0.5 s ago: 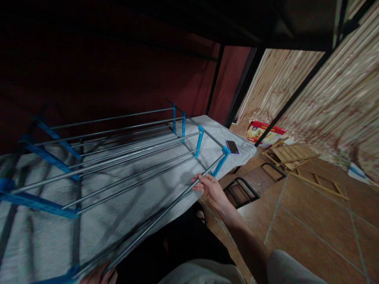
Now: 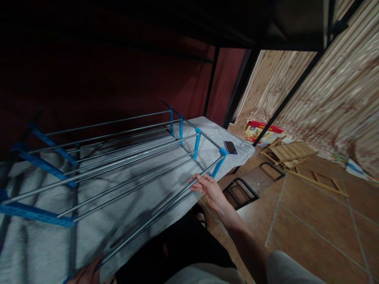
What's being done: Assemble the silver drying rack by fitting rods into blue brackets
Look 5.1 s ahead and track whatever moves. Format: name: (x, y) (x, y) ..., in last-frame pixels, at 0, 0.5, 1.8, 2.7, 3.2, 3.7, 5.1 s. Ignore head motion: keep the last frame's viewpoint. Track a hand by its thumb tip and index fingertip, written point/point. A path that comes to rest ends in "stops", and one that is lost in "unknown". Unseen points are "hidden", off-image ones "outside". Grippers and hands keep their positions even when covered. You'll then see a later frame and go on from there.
silver drying rack with blue brackets: (126, 164) (126, 164) (126, 164) (121, 191) (118, 192) (120, 192) (124, 189)
silver metal rod: (171, 203) (160, 205) (151, 207) (145, 212) (147, 209) (148, 209) (154, 206)

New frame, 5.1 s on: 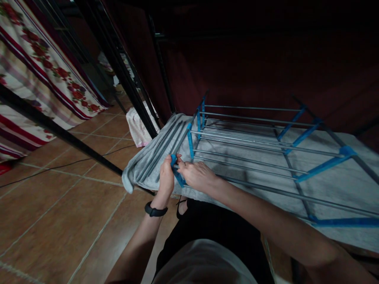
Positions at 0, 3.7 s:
left hand: (169, 156)/(179, 159) (169, 140)/(173, 140)
right hand: (179, 171)/(179, 165) outside/(371, 169)

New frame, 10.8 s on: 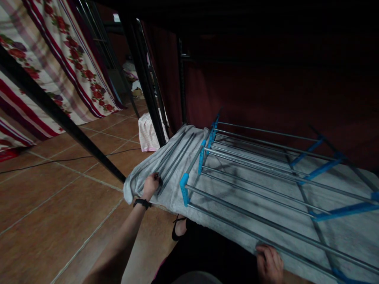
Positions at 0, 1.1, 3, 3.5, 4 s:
silver metal rod: (176, 160) (180, 160) (228, 237) (246, 236) (246, 233)
left hand: (159, 178)/(159, 174) (169, 182)/(169, 181) unknown
right hand: (259, 255)/(257, 251) (259, 254)/(256, 250) (279, 258)/(276, 257) (326, 268)/(319, 260) (328, 264)/(316, 257)

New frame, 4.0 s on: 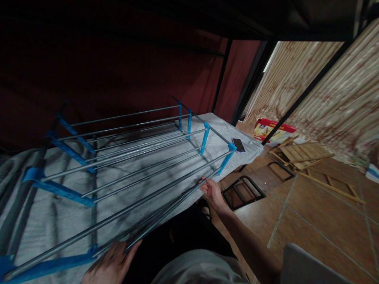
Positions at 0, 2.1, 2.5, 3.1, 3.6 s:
silver drying rack with blue brackets: (145, 159) (145, 159) (145, 159) (149, 166) (149, 165)
silver metal rod: (172, 209) (177, 199) stops
right hand: (207, 179)/(204, 180) (87, 274)/(86, 268) (78, 278)/(75, 269) (76, 278)/(82, 266) (77, 273)/(82, 268)

